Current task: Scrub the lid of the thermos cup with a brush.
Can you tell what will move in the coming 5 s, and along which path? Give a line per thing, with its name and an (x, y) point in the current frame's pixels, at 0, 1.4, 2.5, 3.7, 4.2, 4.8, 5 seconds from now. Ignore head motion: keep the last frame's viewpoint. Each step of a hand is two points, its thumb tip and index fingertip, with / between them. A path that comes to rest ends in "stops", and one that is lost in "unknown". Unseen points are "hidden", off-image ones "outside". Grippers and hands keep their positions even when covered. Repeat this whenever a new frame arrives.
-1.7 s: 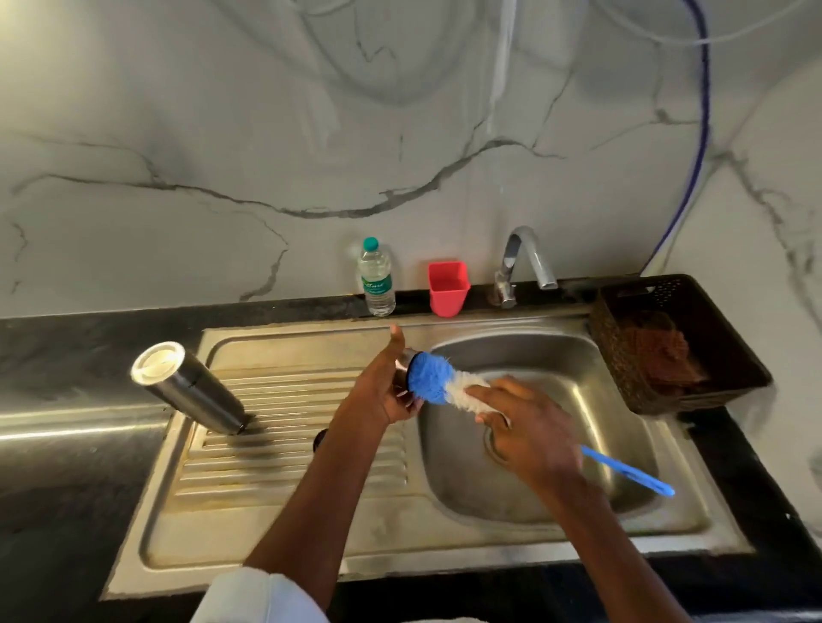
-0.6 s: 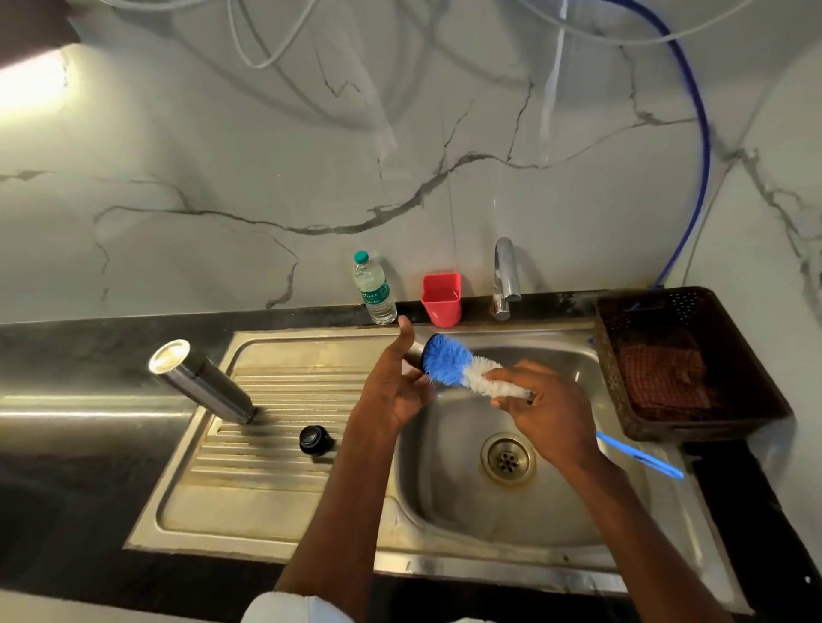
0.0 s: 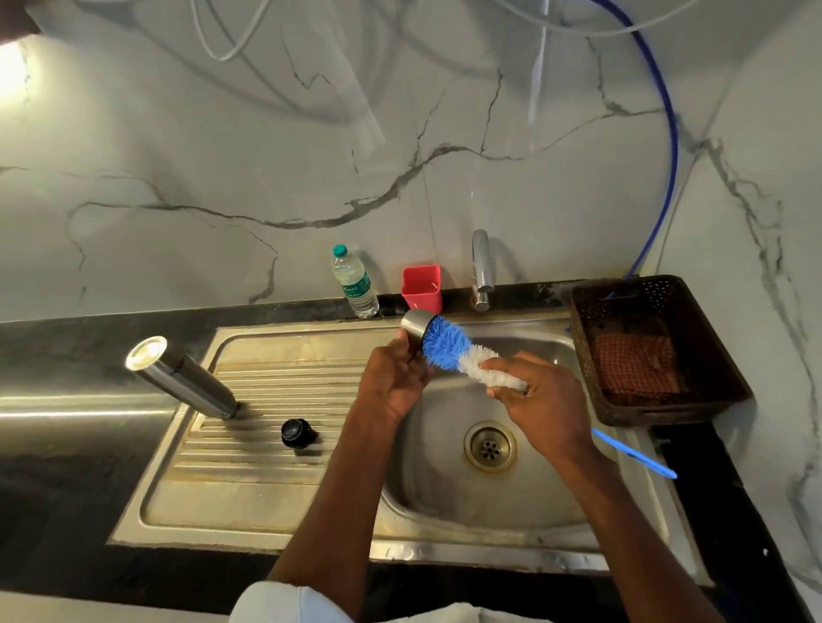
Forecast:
blue and white bottle brush: (480, 364) (465, 366) (469, 343) (441, 328) (437, 340) (467, 330) (448, 364)
steel thermos cup lid: (417, 329) (405, 319) (411, 341) (422, 349) (415, 349) (409, 328) (390, 315)
left hand: (410, 336)/(421, 338) (405, 317)/(414, 323) (410, 338)/(414, 340) (397, 321)/(426, 317) (395, 316)/(430, 313) (388, 320)/(410, 317) (351, 320)/(388, 314)
right hand: (485, 392)/(485, 363) (471, 378)/(473, 364) (468, 366)/(477, 341) (454, 350)/(444, 314) (454, 373)/(435, 334) (481, 336)/(474, 314) (462, 384)/(453, 367)

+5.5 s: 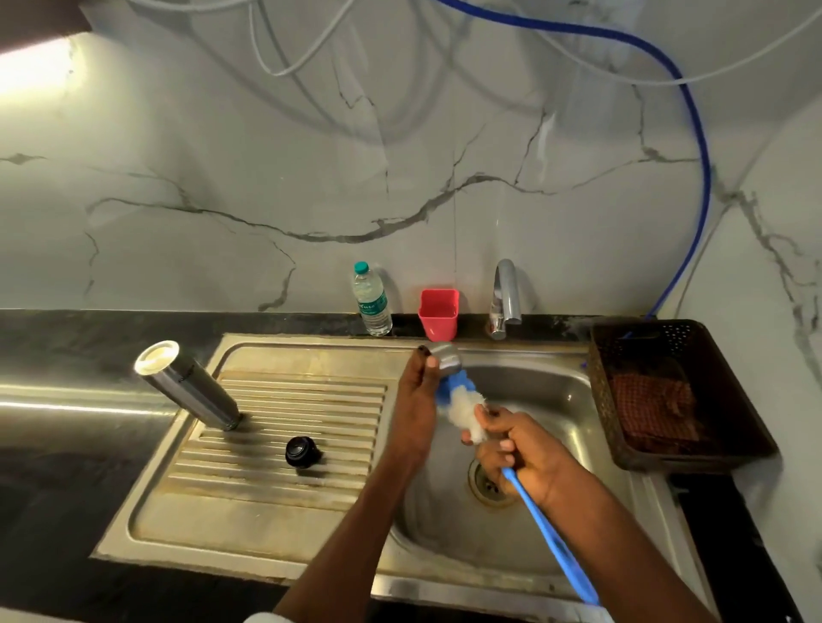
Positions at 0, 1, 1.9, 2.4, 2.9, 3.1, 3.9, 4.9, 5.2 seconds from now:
blue and white bottle brush: (465, 409) (475, 368) (495, 370) (488, 368) (484, 381) (475, 396) (501, 368) (500, 368) (473, 373)
steel thermos cup lid: (443, 358) (450, 378) (437, 345) (443, 360) (436, 356) (417, 340) (464, 364) (442, 358) (442, 375)
left hand: (434, 360)/(446, 359) (430, 341)/(464, 344) (428, 335)/(438, 335) (428, 351)/(443, 347) (418, 362)/(434, 350) (423, 345)/(422, 336) (436, 329)/(469, 327) (429, 347)/(440, 343) (417, 343)/(450, 338)
right hand: (472, 417)/(471, 416) (486, 392)/(488, 353) (507, 397)/(506, 354) (505, 383)/(503, 345) (498, 405)/(482, 381) (484, 411)/(477, 398) (511, 396)/(510, 351) (510, 374)/(513, 352) (486, 395)/(481, 350)

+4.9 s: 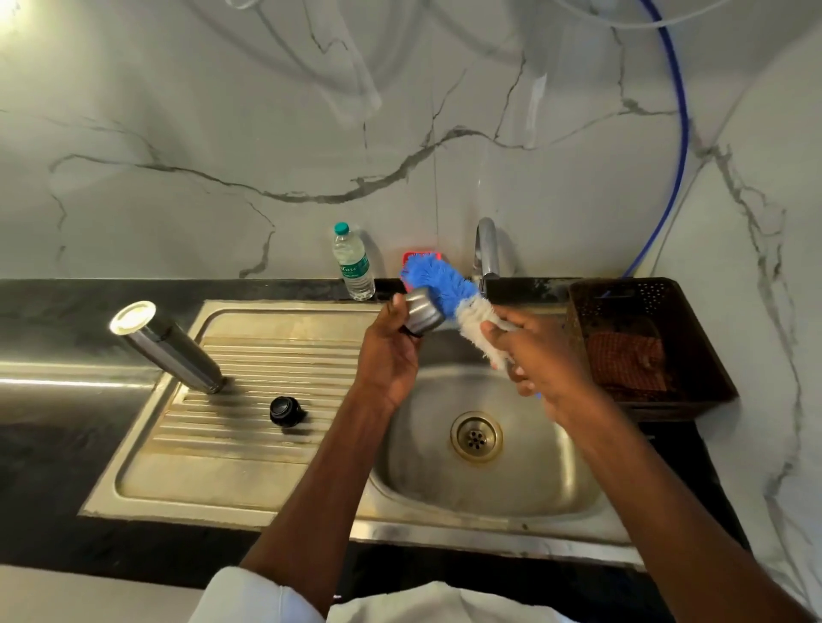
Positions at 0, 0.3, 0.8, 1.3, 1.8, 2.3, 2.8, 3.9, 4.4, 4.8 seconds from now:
blue and white bottle brush: (477, 320) (448, 322) (450, 329) (447, 366) (443, 345) (415, 356) (361, 383) (281, 401) (294, 406) (319, 406)
steel thermos cup lid: (420, 311) (420, 328) (412, 295) (408, 301) (400, 323) (364, 314) (354, 319) (232, 395) (240, 398) (240, 398)
left hand: (407, 300)/(418, 296) (395, 296)/(428, 292) (395, 295)/(407, 286) (414, 296)/(425, 303) (387, 292)/(417, 285) (362, 316)/(364, 314) (349, 332)/(356, 334) (243, 403)/(220, 375) (240, 419)/(209, 389) (292, 423)/(278, 396)
right hand: (485, 324)/(489, 304) (461, 343)/(456, 299) (464, 341)/(457, 335) (448, 375)/(454, 361) (453, 369)/(448, 330) (424, 373)/(422, 338) (372, 394)/(364, 378) (280, 407)/(285, 401) (276, 420)/(305, 406) (304, 429)/(325, 409)

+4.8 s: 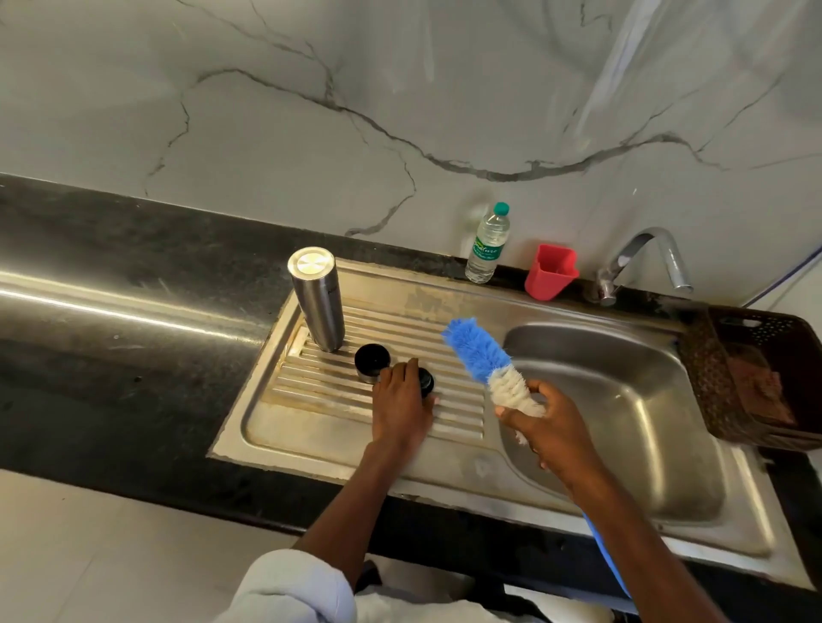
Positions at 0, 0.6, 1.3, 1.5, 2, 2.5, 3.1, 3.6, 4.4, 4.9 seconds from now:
blue and white bottle brush: (510, 388) (588, 385) (630, 362) (610, 366) (547, 386) (524, 387) (498, 383) (495, 376) (558, 378) (588, 358)
steel thermos cup lid: (372, 361) (372, 361) (372, 361) (372, 361) (372, 361) (372, 359) (385, 372) (388, 350) stops
black thermos stopper: (424, 382) (507, 360) (555, 341) (538, 349) (476, 382) (462, 386) (462, 386) (462, 386) (486, 355) (521, 332)
left hand: (430, 397)/(416, 367) (505, 351)/(497, 362) (551, 339)/(545, 340) (533, 343)/(528, 347) (482, 388)/(470, 374) (403, 377)/(383, 364) (403, 352)/(365, 362) (402, 353)/(380, 341) (483, 340)/(475, 355) (514, 311)/(513, 329)
right hand: (497, 408)/(512, 391) (582, 406)/(587, 385) (622, 385)/(636, 351) (604, 390)/(616, 352) (545, 408)/(553, 380) (519, 409)/(532, 382) (493, 406)/(505, 378) (492, 400)/(502, 372) (555, 400)/(567, 370) (594, 390)/(600, 340)

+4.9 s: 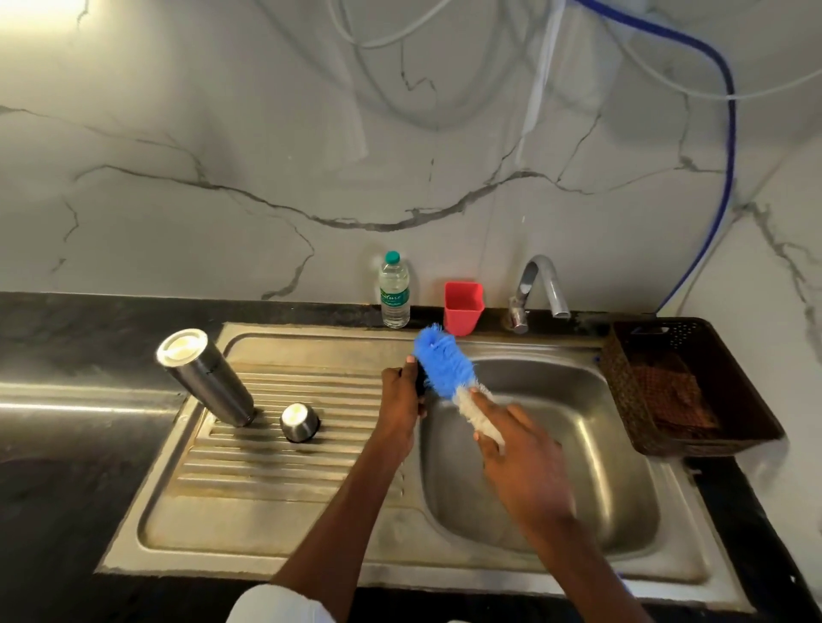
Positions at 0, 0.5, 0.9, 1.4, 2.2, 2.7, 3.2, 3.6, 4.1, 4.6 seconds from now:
blue and white bottle brush: (470, 403) (484, 413) (508, 394) (522, 407) (545, 381) (549, 393) (552, 395) (563, 384) (566, 368) (567, 348)
black thermos stopper: (421, 379) (450, 403) (463, 382) (468, 375) (526, 339) (544, 359) (493, 373) (492, 361) (509, 356) (517, 345)
left hand: (410, 359)/(416, 376) (447, 389)/(442, 393) (450, 373)/(453, 375) (468, 374)/(466, 370) (515, 346)/(511, 339) (530, 370)/(522, 347) (499, 375)/(486, 359) (497, 369)/(489, 346) (507, 371)/(502, 342) (509, 354)/(500, 327)
right hand: (481, 435)/(478, 383) (493, 437)/(479, 390) (508, 408)/(504, 376) (534, 444)/(524, 392) (558, 393)/(543, 392) (556, 391)/(549, 409) (558, 416)/(557, 369) (568, 407)/(560, 356) (573, 386)/(570, 342) (575, 362)/(575, 332)

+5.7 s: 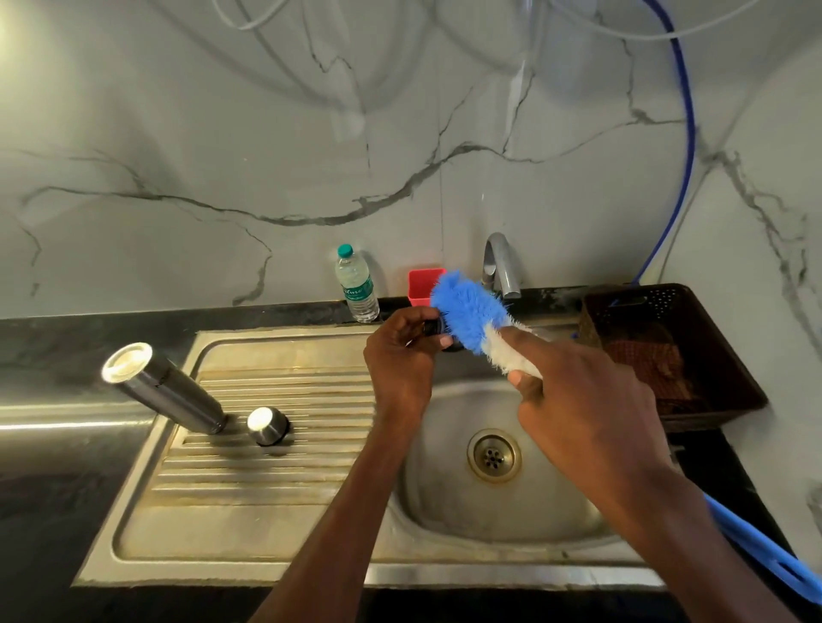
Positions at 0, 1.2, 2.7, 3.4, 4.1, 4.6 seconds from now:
blue and white bottle brush: (502, 347) (489, 352) (492, 358) (503, 368) (463, 389) (477, 358)
black thermos stopper: (443, 333) (424, 326) (450, 352) (435, 360) (435, 350) (437, 357)
left hand: (448, 343)/(437, 316) (421, 336)/(418, 327) (440, 353)/(436, 349) (422, 367)/(417, 338) (426, 382)/(420, 351) (425, 357)/(429, 362)
right hand: (515, 374)/(499, 312) (496, 367)/(492, 346) (501, 384)/(495, 333) (514, 375)/(505, 350) (479, 393)/(477, 410) (493, 394)/(479, 339)

